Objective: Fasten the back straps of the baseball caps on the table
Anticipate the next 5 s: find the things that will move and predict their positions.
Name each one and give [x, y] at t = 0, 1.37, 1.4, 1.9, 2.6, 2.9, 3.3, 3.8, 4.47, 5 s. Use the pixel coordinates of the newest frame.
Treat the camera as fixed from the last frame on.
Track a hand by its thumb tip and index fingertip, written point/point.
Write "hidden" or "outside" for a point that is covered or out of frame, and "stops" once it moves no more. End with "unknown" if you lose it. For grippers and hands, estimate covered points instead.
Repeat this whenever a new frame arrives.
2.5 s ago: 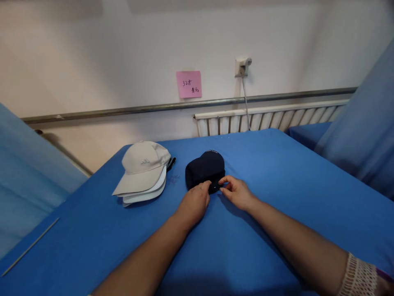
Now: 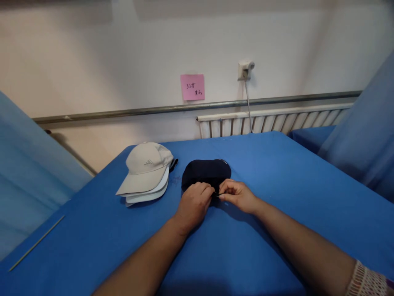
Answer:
left hand: [210, 197]/[214, 195] [216, 202]/[214, 202] [216, 202]/[213, 202] [214, 194]/[210, 193] [213, 198]/[216, 196] [215, 199]/[218, 199] [214, 198]/[217, 196] [215, 199]/[217, 198] [215, 198]/[218, 198] [218, 205]/[220, 194]

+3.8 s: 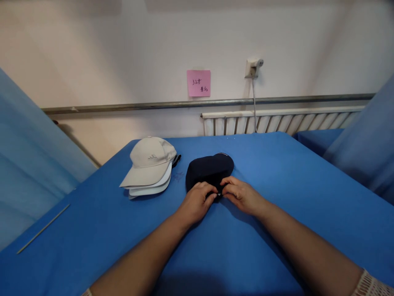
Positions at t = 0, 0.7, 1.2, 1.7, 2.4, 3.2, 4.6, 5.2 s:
left hand: [217, 195]/[219, 195] [217, 195]/[220, 195] [219, 202]/[222, 191] [220, 196]/[220, 190] [218, 191]/[215, 188] stops

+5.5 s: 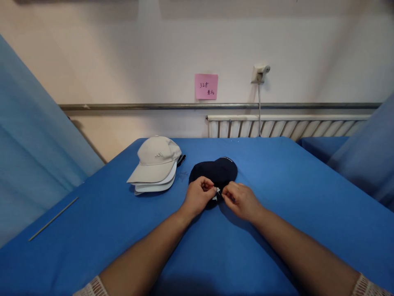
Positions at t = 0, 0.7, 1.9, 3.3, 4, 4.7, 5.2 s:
left hand: [217, 189]/[213, 187] [220, 192]/[218, 191] [218, 188]/[214, 185] [214, 187]/[214, 186] [219, 197]/[220, 193] [217, 199]/[220, 194] [208, 196]/[212, 196]
right hand: [225, 196]/[225, 198] [227, 189]/[230, 194] [229, 191]/[224, 188] [228, 194]/[227, 195] [232, 196]/[230, 195] [234, 196]/[226, 186] [233, 205]/[236, 204]

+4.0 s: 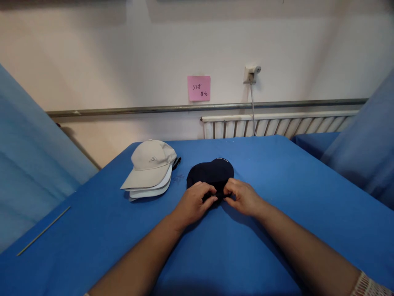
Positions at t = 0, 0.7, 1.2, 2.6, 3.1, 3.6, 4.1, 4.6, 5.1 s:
navy baseball cap: [211, 177] [213, 175] [214, 182] [216, 190] [217, 190] [220, 190] [219, 191] [218, 195] [214, 193]
left hand: [215, 199]/[216, 195] [213, 201]/[216, 196] [204, 199]/[208, 199] [202, 191]/[203, 185] [203, 187]/[205, 187] [211, 193]/[212, 184] [206, 188]/[207, 186] [206, 184]/[205, 183] [202, 182]/[202, 182]
right hand: [228, 198]/[226, 196] [230, 197]/[222, 187] [230, 207]/[232, 205] [216, 205]/[225, 198] [223, 193]/[225, 197] [227, 187]/[230, 193] [222, 192]/[225, 197] [229, 189]/[235, 197] [227, 208]/[229, 204]

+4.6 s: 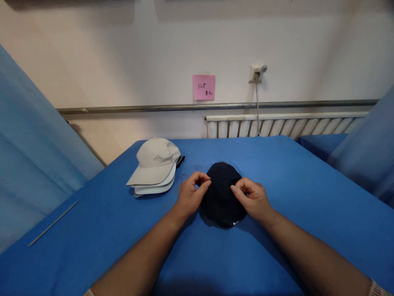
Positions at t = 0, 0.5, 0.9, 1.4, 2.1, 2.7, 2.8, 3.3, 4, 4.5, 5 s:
navy baseball cap: [222, 193] [218, 192] [219, 192] [221, 193] [220, 192] [221, 194] [221, 194] [219, 193] [222, 194] [221, 193] [201, 190]
left hand: [210, 182]/[210, 181] [206, 180]/[206, 180] [209, 183]/[208, 182] [208, 182]/[207, 182] [208, 182]/[207, 182] [210, 182]/[208, 181] [209, 181]/[207, 180] [203, 181]/[202, 177] [200, 191]/[212, 177] [204, 190]/[211, 179] [178, 175]/[185, 165]
right hand: [233, 188]/[239, 196] [231, 207]/[232, 203] [232, 203]/[232, 205] [238, 197]/[237, 199] [237, 198]/[235, 199] [235, 196]/[239, 193] [235, 193]/[240, 197] [232, 193]/[239, 197] [231, 194]/[238, 198] [229, 194]/[236, 199] [238, 176]/[239, 174]

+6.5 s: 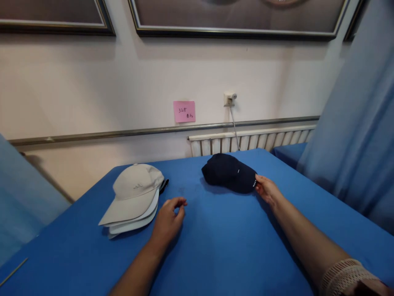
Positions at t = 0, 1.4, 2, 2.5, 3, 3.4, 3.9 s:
navy baseball cap: [228, 173] [258, 156] [260, 159] stops
beige baseball cap: [133, 192] [133, 192] [133, 192] [136, 192] [117, 189] [87, 200] [163, 171]
left hand: [184, 206]/[187, 202] [193, 215]/[196, 212] [173, 204]/[176, 197] [147, 214]/[137, 200] [133, 203]/[118, 198] [89, 216]/[82, 211] [149, 215]/[152, 200]
right hand: [254, 175]/[256, 177] [277, 163]/[277, 164] [220, 205]/[218, 200] [216, 214]/[213, 212] [215, 219]/[212, 217] [215, 219]/[212, 218] [228, 190]/[225, 191]

